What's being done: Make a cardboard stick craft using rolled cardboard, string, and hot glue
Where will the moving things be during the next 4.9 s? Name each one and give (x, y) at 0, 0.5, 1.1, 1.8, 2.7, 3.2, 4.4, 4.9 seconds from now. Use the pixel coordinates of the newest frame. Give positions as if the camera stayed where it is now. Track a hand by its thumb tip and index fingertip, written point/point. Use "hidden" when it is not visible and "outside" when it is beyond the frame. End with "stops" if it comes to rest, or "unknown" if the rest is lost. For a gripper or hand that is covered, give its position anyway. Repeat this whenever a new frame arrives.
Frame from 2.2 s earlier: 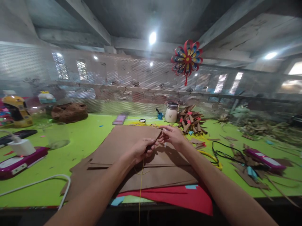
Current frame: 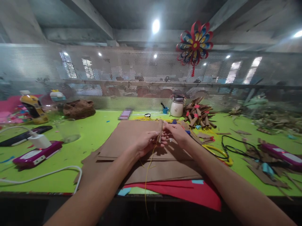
folded brown cardboard stick bundle: (160, 134) (154, 130) (152, 129) (152, 130) (152, 131) stops
blue hot glue gun: (187, 132) (187, 132) (176, 128) (182, 114) (169, 124) stops
thin yellow string: (148, 171) (150, 168) (149, 164) (149, 166) (147, 167) stops
left hand: (160, 134)/(165, 136) (154, 130)/(158, 132) (152, 129)/(156, 130) (151, 130)/(155, 131) (152, 130)/(155, 131) (153, 131)/(155, 133) stops
right hand: (164, 124)/(164, 132) (162, 129)/(164, 134) (182, 128)/(181, 128) (180, 120)/(179, 119) (173, 128)/(176, 136) (173, 129)/(176, 137) (173, 130)/(180, 140) (172, 129)/(178, 138)

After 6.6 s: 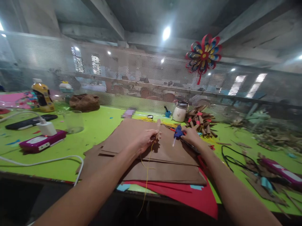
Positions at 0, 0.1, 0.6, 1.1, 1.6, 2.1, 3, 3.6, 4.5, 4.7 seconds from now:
left hand: (159, 132)/(162, 135) (159, 131)/(161, 134) (160, 131)/(161, 134) (159, 130)/(159, 132) (156, 130)/(155, 133) (160, 131)/(159, 134) (156, 130)/(156, 132) (158, 129)/(159, 131) stops
right hand: (183, 135)/(182, 133) (181, 131)/(179, 130) (156, 134)/(158, 139) (155, 136)/(159, 142) (157, 141)/(156, 142) (158, 136)/(159, 141) (169, 125)/(170, 131) (164, 129)/(166, 133) (161, 135)/(160, 138) (161, 133)/(160, 138)

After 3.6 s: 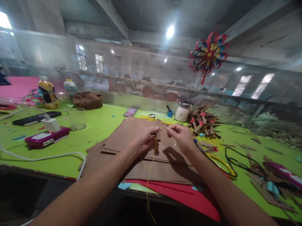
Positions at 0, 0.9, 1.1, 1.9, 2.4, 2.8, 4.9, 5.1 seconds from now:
right hand: (167, 129)/(168, 132) (163, 134)/(162, 137) (163, 132)/(162, 138) (159, 136)/(160, 143) stops

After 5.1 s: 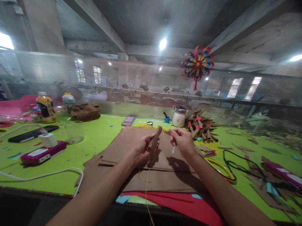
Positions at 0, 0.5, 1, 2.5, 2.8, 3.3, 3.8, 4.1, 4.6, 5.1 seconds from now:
folded brown cardboard stick bundle: (155, 139) (158, 139) (158, 141) (159, 144) (159, 147) (164, 148) (164, 143) (167, 142) (172, 127) (163, 134)
thin yellow string: (148, 175) (148, 174) (148, 176) (148, 180) (148, 181) (148, 182) (148, 180) (150, 178) (152, 174) (151, 177)
left hand: (156, 136)/(159, 136) (156, 136)/(161, 139) (158, 136)/(162, 140) (160, 140)/(165, 144) (161, 142)/(169, 146) (164, 138)/(166, 144) (167, 146)/(168, 147) (166, 146)/(168, 149) unknown
right hand: (171, 129)/(170, 133) (170, 131)/(170, 132) (171, 129)/(172, 131) (169, 130)/(165, 129) (169, 137)/(165, 130) (168, 136)/(166, 133) (168, 133)/(167, 135) (172, 142)/(167, 132) (173, 132)/(174, 137) (162, 138)/(163, 143)

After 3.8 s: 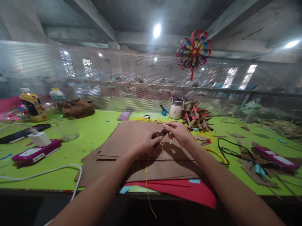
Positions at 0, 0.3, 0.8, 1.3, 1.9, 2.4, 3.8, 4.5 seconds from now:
folded brown cardboard stick bundle: (160, 135) (164, 134) (168, 119) (159, 127) (152, 130) (159, 134) (151, 125) (139, 125)
thin yellow string: (146, 171) (149, 169) (150, 165) (150, 168) (150, 170) (150, 169) (151, 170) (139, 165)
right hand: (164, 125)/(163, 127) (168, 134)/(163, 125) (170, 124)/(171, 129) (159, 131)/(160, 135) (154, 133)/(158, 137) (162, 129)/(163, 130) (168, 123)/(166, 122) outside

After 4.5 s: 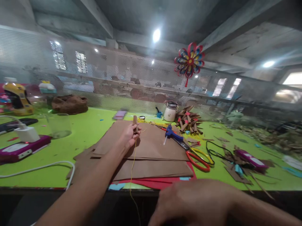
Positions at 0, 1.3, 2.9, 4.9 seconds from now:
folded brown cardboard stick bundle: (135, 125) (142, 132) (120, 117) (119, 111)
thin yellow string: (133, 164) (137, 164) (123, 162) (127, 153)
left hand: (137, 126)/(138, 124) (144, 132)/(145, 131) (125, 116)/(125, 116) (120, 110)/(120, 109)
right hand: outside (159, 107)/(161, 109) (167, 101)/(167, 103) unknown

